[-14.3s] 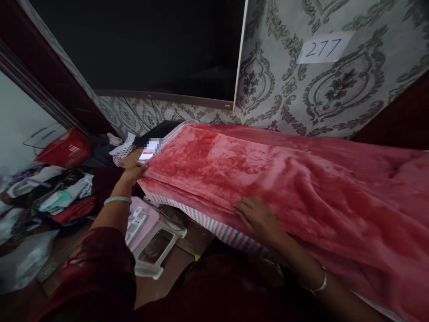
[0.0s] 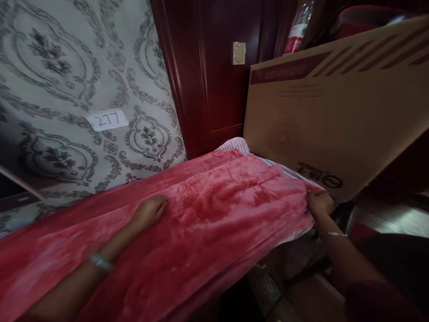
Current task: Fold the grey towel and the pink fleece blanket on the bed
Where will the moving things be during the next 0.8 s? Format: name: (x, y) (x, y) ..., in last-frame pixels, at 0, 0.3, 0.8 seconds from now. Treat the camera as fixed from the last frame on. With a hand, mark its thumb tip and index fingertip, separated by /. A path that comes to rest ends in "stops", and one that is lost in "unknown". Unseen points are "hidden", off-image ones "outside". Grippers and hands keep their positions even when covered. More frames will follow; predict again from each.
pink fleece blanket: (161, 237) (172, 236) (187, 225)
left hand: (167, 202)/(171, 204) (183, 185)/(182, 188) unknown

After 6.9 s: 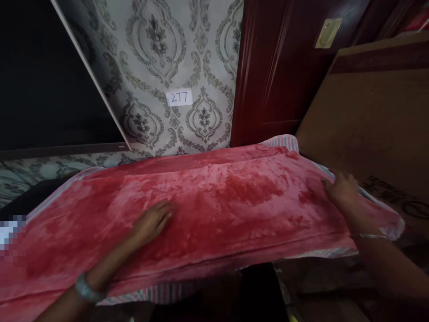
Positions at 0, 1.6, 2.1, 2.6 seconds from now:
pink fleece blanket: (198, 215) (222, 189) (226, 186) (231, 187)
left hand: (169, 213)/(177, 210) (209, 165)/(205, 171) (207, 166)/(203, 170) (207, 157)/(202, 162)
right hand: (322, 177)/(328, 170) (302, 160)/(305, 156) (298, 159)/(300, 158) (308, 148)/(312, 147)

